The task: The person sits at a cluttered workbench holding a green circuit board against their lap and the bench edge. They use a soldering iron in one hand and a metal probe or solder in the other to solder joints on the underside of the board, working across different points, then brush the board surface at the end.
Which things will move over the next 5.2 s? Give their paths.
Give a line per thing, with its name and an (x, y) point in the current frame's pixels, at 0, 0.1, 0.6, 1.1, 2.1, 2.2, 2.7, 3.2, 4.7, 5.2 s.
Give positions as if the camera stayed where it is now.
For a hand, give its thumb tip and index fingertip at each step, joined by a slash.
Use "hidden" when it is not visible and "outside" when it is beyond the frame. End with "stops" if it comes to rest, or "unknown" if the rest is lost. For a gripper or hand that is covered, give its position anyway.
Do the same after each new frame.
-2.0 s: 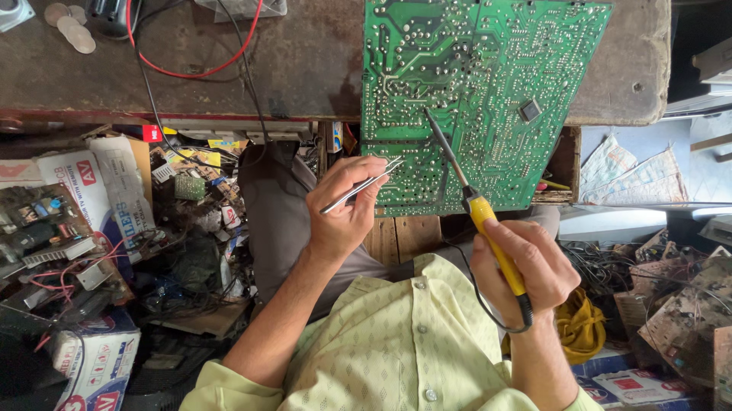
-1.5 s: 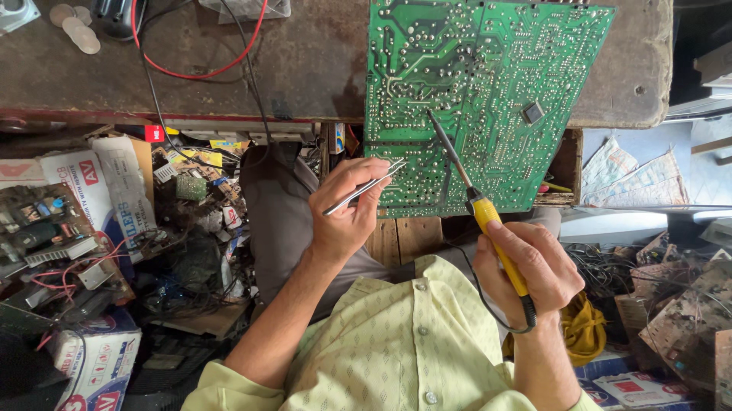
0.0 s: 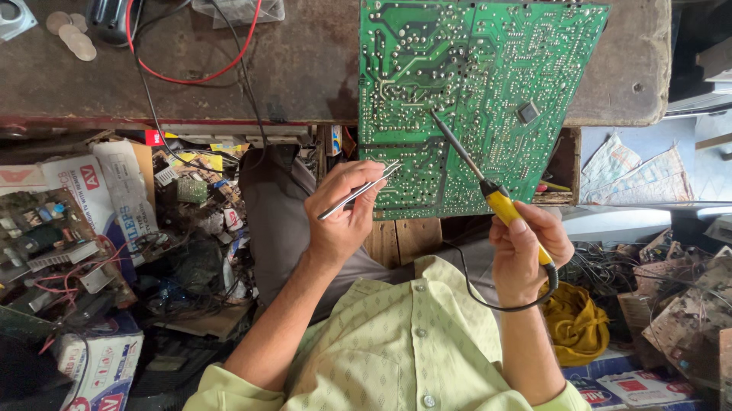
yellow soldering iron: (499, 202) (498, 202) (497, 202) (496, 202) (558, 209) (547, 210) (498, 202) (495, 195) stops
right hand: (522, 222)/(522, 208) (521, 221)/(521, 207) (518, 220)/(519, 206) (517, 221)/(518, 205) (580, 241)/(576, 221) (571, 241)/(570, 221) (520, 223)/(521, 207) (514, 214)/(516, 200) stops

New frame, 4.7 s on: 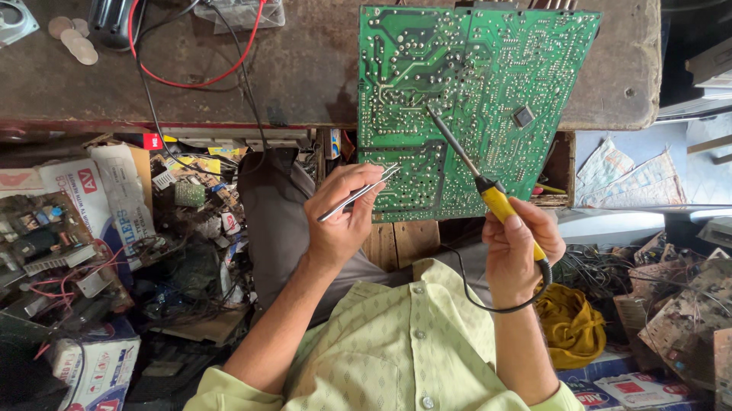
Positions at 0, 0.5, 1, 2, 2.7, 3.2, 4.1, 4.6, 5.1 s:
yellow soldering iron: (493, 199) (492, 197) (491, 197) (491, 197) (491, 195) (546, 200) (491, 201) (494, 198) (486, 203)
right hand: (516, 219)/(517, 201) (513, 216)/(513, 199) (513, 216)/(513, 199) (513, 216)/(512, 199) (514, 216)/(513, 199) (569, 229)/(566, 211) (509, 220)/(511, 207) (515, 217)/(513, 201) (498, 223)/(505, 209)

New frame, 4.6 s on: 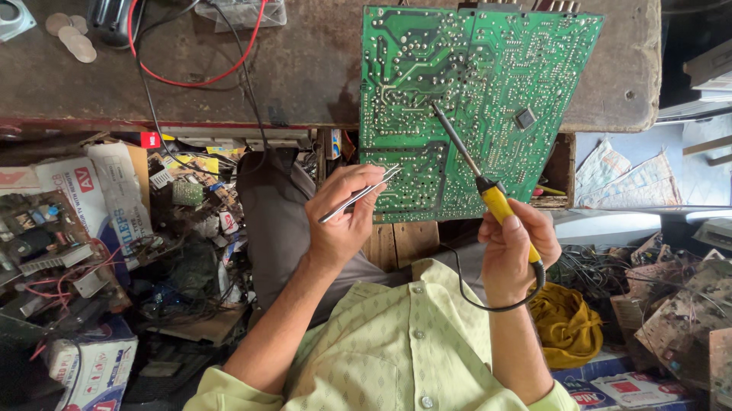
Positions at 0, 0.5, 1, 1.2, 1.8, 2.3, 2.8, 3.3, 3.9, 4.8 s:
yellow soldering iron: (494, 200) (487, 205) (487, 203) (494, 201) (493, 200) (492, 200) (491, 200) (492, 199) (545, 203) (493, 200)
right hand: (515, 219)/(513, 203) (499, 225)/(505, 211) (505, 221)/(507, 204) (510, 223)/(513, 206) (512, 219)/(512, 202) (511, 220)/(512, 202) (512, 220)/(511, 203) (511, 220)/(511, 203) (564, 232)/(565, 213) (513, 220)/(513, 203)

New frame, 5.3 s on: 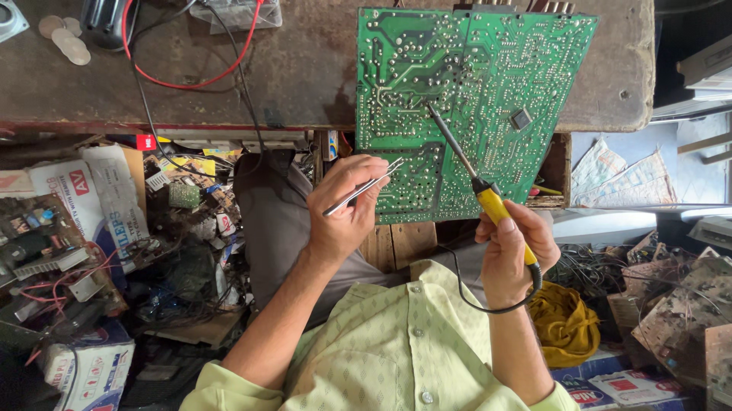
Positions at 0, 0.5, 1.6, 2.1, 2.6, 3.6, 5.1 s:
yellow soldering iron: (489, 201) (490, 200) (508, 217) (514, 211) (509, 204) (508, 202) (581, 186)
metal tweezers: (364, 187) (363, 188) (407, 151) (415, 150) stops
left hand: (385, 176)/(379, 167) (386, 176)/(380, 168) (426, 137)/(426, 128) (433, 136)/(432, 126) (431, 139)/(433, 128) (433, 141)/(434, 132) (426, 144)/(432, 133)
right hand: (508, 220)/(509, 204) (513, 221)/(514, 204) (526, 241)/(529, 225) (538, 231)/(534, 213) (532, 221)/(525, 205) (529, 216)/(523, 201) (600, 208)/(608, 198)

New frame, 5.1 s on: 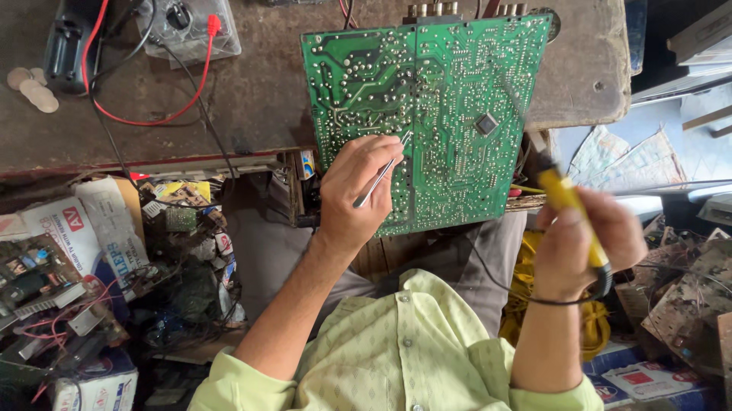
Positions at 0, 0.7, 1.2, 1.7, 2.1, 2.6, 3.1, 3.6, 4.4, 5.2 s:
yellow soldering iron: (556, 186) (492, 213) (492, 193) (572, 167) (550, 153) stops
right hand: (577, 208)/(584, 197) (504, 231)/(518, 221) (505, 215)/(520, 205) (596, 189)/(615, 175) (579, 170)/(589, 160) (571, 169)/(581, 157) (576, 164)/(588, 155) (575, 166)/(586, 156) (575, 164)/(590, 155) (572, 165)/(583, 154)

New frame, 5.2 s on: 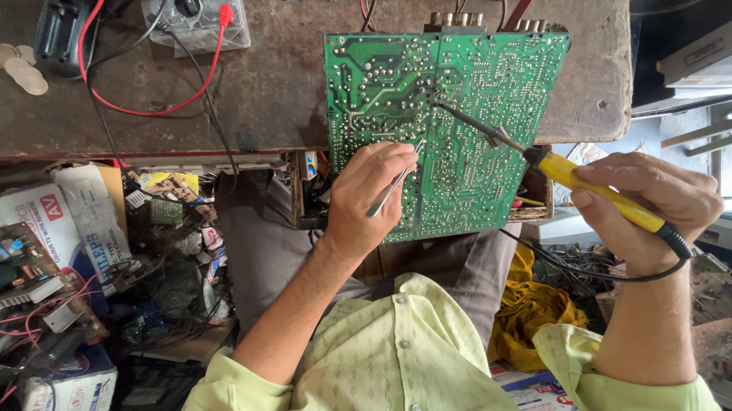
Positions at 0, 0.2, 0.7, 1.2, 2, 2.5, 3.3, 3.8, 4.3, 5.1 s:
yellow soldering iron: (554, 167) (554, 166) (613, 109) (631, 176) (485, 227) (486, 225) (503, 223) (488, 240) (484, 227) (484, 217)
right hand: (578, 183)/(590, 173) (582, 186)/(594, 180) (635, 122)/(634, 116) (630, 204)/(647, 193) (492, 244)/(509, 240) (494, 242)/(508, 237) (516, 247)/(530, 245) (501, 257)/(514, 255) (494, 245)/(510, 240) (494, 236)/(506, 230)

